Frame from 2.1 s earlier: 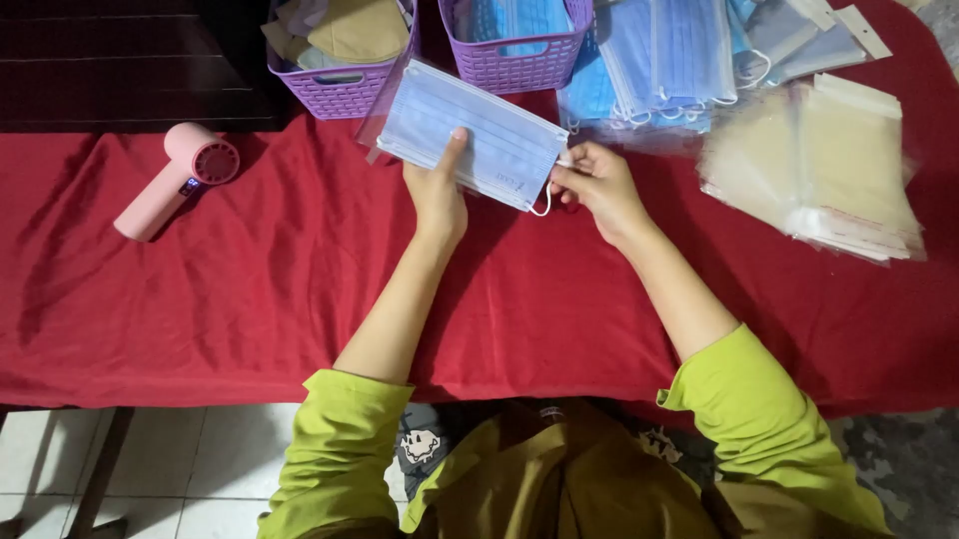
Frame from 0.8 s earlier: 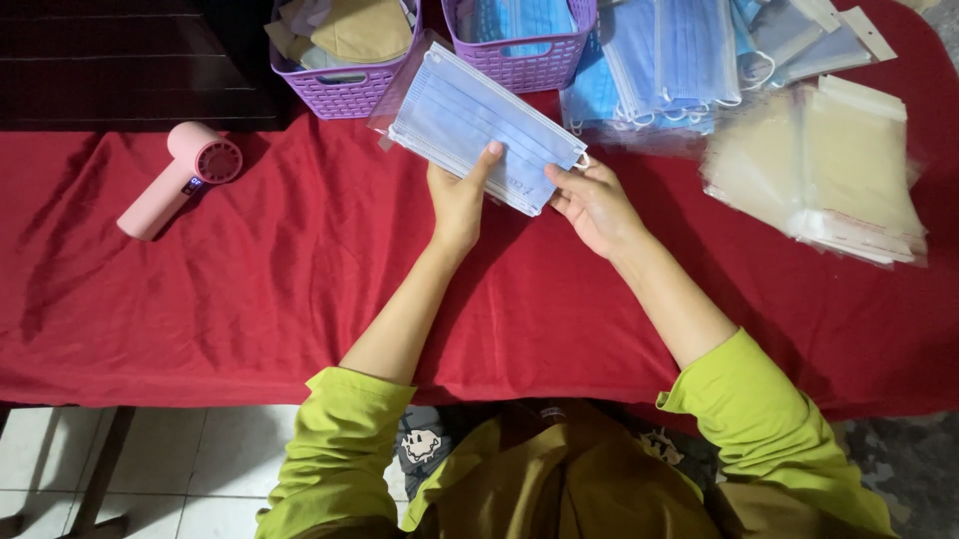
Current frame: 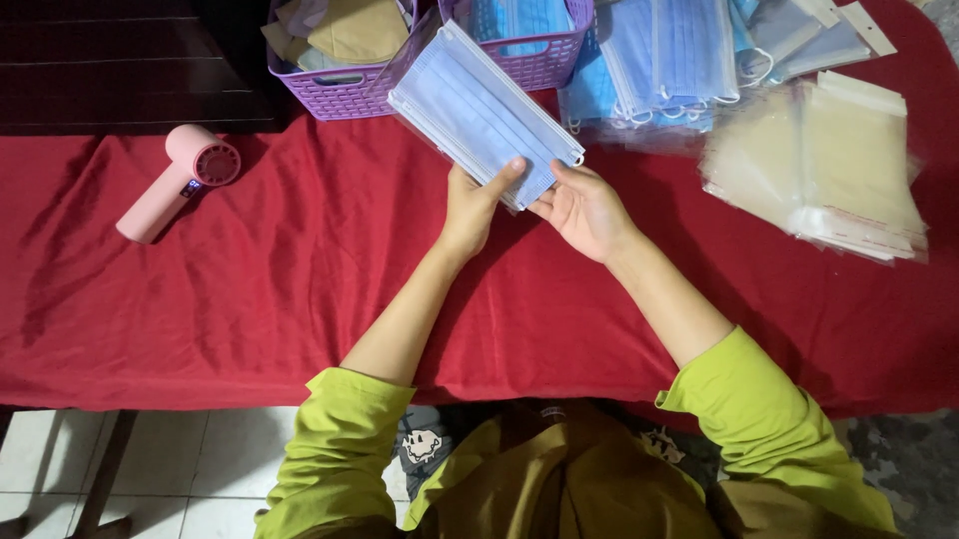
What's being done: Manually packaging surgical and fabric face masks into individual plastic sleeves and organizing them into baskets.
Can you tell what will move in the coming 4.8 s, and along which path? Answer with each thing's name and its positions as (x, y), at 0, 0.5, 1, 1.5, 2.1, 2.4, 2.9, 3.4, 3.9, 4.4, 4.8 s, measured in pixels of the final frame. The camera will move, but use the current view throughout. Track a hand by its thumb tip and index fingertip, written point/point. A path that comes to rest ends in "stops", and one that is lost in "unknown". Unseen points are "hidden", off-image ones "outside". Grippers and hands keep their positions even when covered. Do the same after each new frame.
lavender-blue mask in clear sleeve: (482, 114) (494, 103) (468, 102) (486, 108) (668, 49) stops
bright blue surgical mask: (535, 18) (535, 18) (535, 18) (535, 18) (535, 18) (535, 18) (530, 2) outside (547, 188) (538, 194) (533, 194)
clear plastic sleeve with white header: hidden hidden hidden hidden hidden hidden hidden hidden (843, 148) (825, 152) (787, 85)
left hand: (525, 156)/(503, 147) (553, 186)/(544, 186) (525, 172)/(517, 174) (539, 183)/(517, 163) (531, 172)/(527, 136) (529, 3)/outside (568, 33)/(515, 33) outside (527, 209)/(520, 201) (511, 176)/(513, 183) (512, 169)/(513, 173)
right hand: (549, 153)/(526, 157) (564, 143)/(545, 145) (546, 160)/(540, 156) (542, 167)/(545, 157) (702, 88)/(759, 81) (717, 88)/(783, 55) (735, 82)/(765, 58) (763, 120)/(780, 100) (773, 155)/(795, 147) (806, 173)/(795, 157) (778, 77)/(784, 62)

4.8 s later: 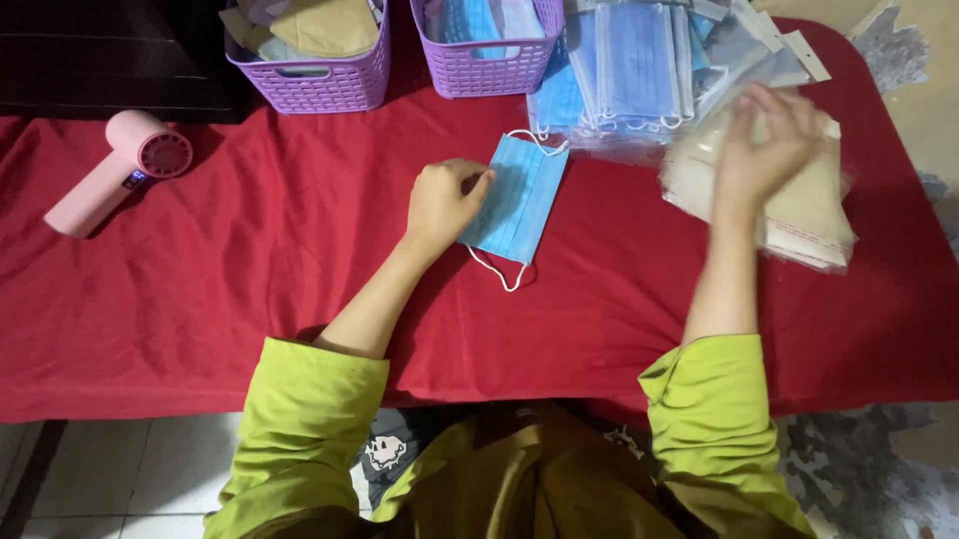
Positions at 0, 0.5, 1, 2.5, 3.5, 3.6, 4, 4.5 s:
bright blue surgical mask: (517, 199) (517, 199) (517, 199) (518, 212) (535, 195) (542, 191) (537, 185) (524, 196)
clear plastic sleeve with white header: (749, 105) (493, 143) (479, 122) (481, 124) (477, 150) (468, 142) (453, 138) (465, 138)
left hand: (489, 174)/(489, 178) (491, 162)/(481, 114) (463, 143)/(423, 94) (481, 135)/(498, 165) (477, 145)/(493, 132) (458, 131)/(469, 121) (420, 121)/(435, 123) (458, 132)/(471, 126)
right hand: (741, 97)/(747, 83) (484, 203)/(481, 191) (521, 173)/(534, 137) (520, 188)/(521, 158) (547, 151)/(557, 131) (556, 145)/(570, 128) (551, 145)/(576, 122) (534, 159)/(556, 139)

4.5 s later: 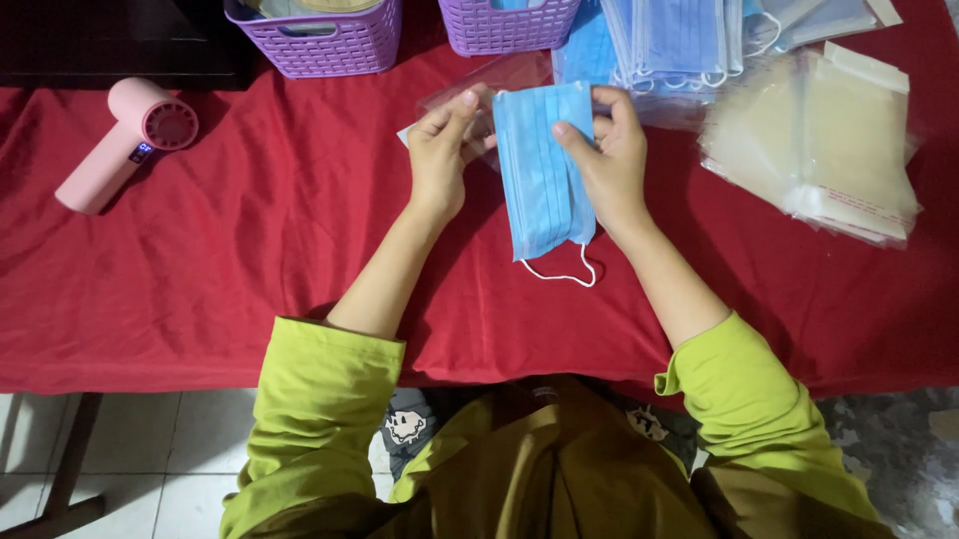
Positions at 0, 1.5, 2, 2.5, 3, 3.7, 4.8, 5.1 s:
bright blue surgical mask: (544, 166) (513, 126) (523, 121) (540, 115) (536, 112) (515, 104) (478, 81) (462, 74)
clear plastic sleeve with white header: (479, 102) (432, 80) (437, 88) (438, 83) (458, 98) (476, 84) (457, 72) (444, 68)
left hand: (472, 95)/(486, 87) (452, 89)/(406, 44) (482, 101)/(408, 38) (483, 105)/(411, 38) (506, 120)/(450, 50) (512, 126)/(494, 100) (492, 105)/(468, 85) (469, 103)/(447, 84)
right hand: (556, 124)/(581, 101) (555, 157)/(560, 143) (560, 148)/(566, 136) (578, 138)/(586, 115) (572, 126)/(584, 111) (551, 130)/(564, 116) (564, 130)/(573, 113) (576, 119)/(589, 105)

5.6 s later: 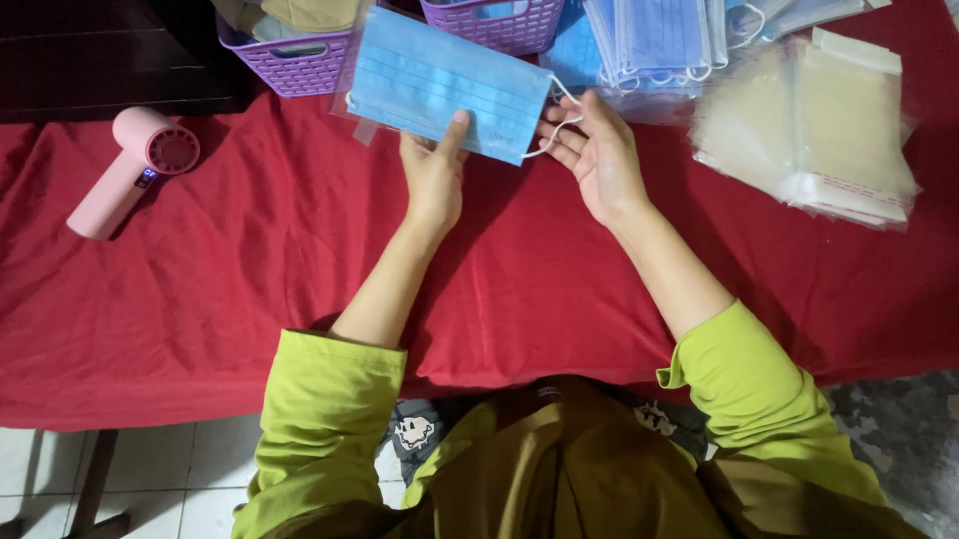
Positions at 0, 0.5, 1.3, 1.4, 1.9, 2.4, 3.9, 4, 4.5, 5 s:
bright blue surgical mask: (450, 85) (453, 84) (474, 90) (475, 89) (479, 87) (481, 79) outside outside (655, 1) (655, 1)
clear plastic sleeve with white header: (435, 81) (436, 80) (459, 81) (460, 80) (464, 77) (466, 69) outside outside outside outside
blue surgical mask with pale back: hidden hidden hidden hidden hidden hidden hidden outside outside (503, 87)
left hand: (460, 114)/(437, 96) (465, 106)/(443, 92) (507, 134)/(483, 104) (510, 136)/(488, 104) (507, 150)/(491, 132) (529, 157)/(523, 152) outside outside outside (462, 98)/(464, 58)
right hand: (589, 93)/(564, 98) (547, 135)/(552, 124) (527, 139)/(536, 129) (531, 135)/(547, 121) (525, 150)/(537, 143) (536, 132)/(551, 117) (684, 66)/(714, 27) (677, 67)/(711, 23) (671, 64)/(693, 40) (657, 58)/(664, 54)

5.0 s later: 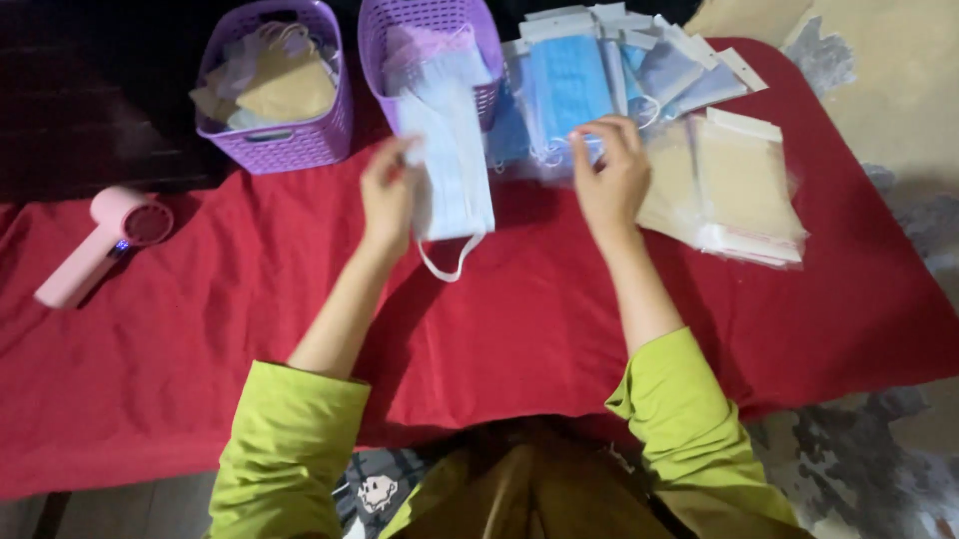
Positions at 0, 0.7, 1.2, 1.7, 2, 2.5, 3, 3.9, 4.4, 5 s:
blue surgical mask with pale back: (447, 162) (447, 231) (447, 231) (447, 231) (447, 231) (447, 231) (478, 233) (486, 201) (477, 241) (487, 242)
clear plastic sleeve with white header: hidden (740, 176) (733, 172) (711, 118) (516, 181) (428, 180) (449, 179) (359, 172) (369, 178) (397, 185)
left hand: (415, 171)/(415, 138) (459, 229)/(446, 198) (457, 228)/(445, 197) (466, 233)/(457, 199) (485, 228)/(460, 174) (424, 190)/(413, 167) (461, 226)/(423, 183) (369, 178)/(344, 156) (379, 186)/(351, 164) (417, 189)/(397, 163)
right hand: (573, 136)/(578, 133) (713, 183)/(721, 177) (712, 189)/(715, 180) (694, 122)/(699, 124) (478, 222)/(478, 215) (477, 222)/(488, 171) (481, 219)/(487, 192) (506, 218)/(494, 223) (446, 248)/(443, 213) (500, 189)/(507, 191)

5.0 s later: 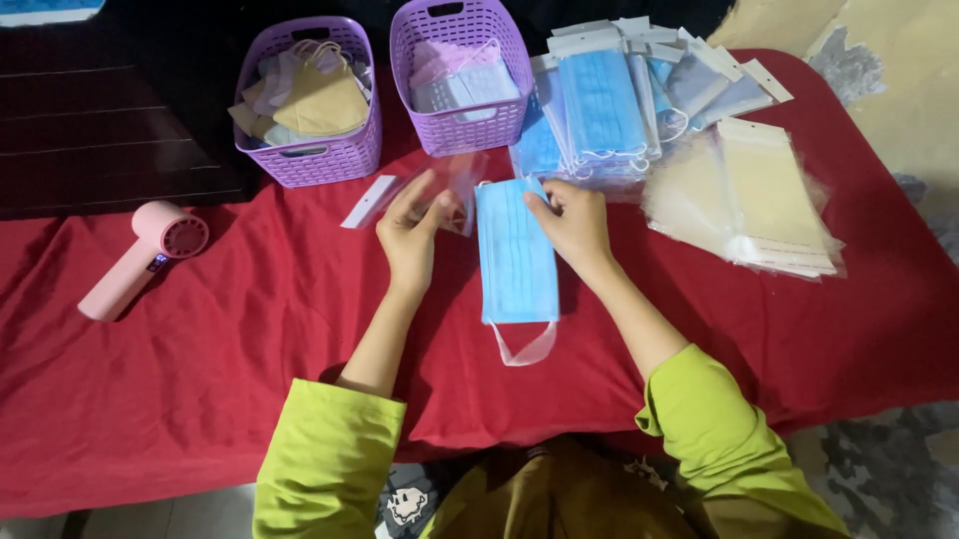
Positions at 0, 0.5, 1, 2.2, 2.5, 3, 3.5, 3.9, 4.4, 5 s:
blue surgical mask with pale back: (517, 250) (531, 240) (520, 239) (517, 253) (510, 270) (526, 267) (504, 226) (498, 208) (474, 190) (426, 174)
clear plastic sleeve with white header: (432, 195) (432, 196) (439, 195) (454, 193) (465, 194) (470, 202) (445, 192) (443, 180) (452, 178) (412, 171)
left hand: (451, 198)/(431, 173) (432, 202)/(412, 178) (446, 199)/(424, 171) (471, 206)/(453, 175) (483, 215)/(468, 176) (502, 233)/(496, 194) (473, 215)/(441, 157) (474, 214)/(441, 162) (475, 211)/(439, 161) (456, 204)/(414, 160)
right hand: (529, 197)/(536, 199) (548, 179)/(543, 178) (535, 184)/(541, 197) (515, 201)/(524, 179) (497, 215)/(504, 209) (503, 208)/(504, 213) (514, 224)/(523, 222) (519, 205)/(522, 192) (512, 212)/(513, 200) (537, 189)/(535, 185)

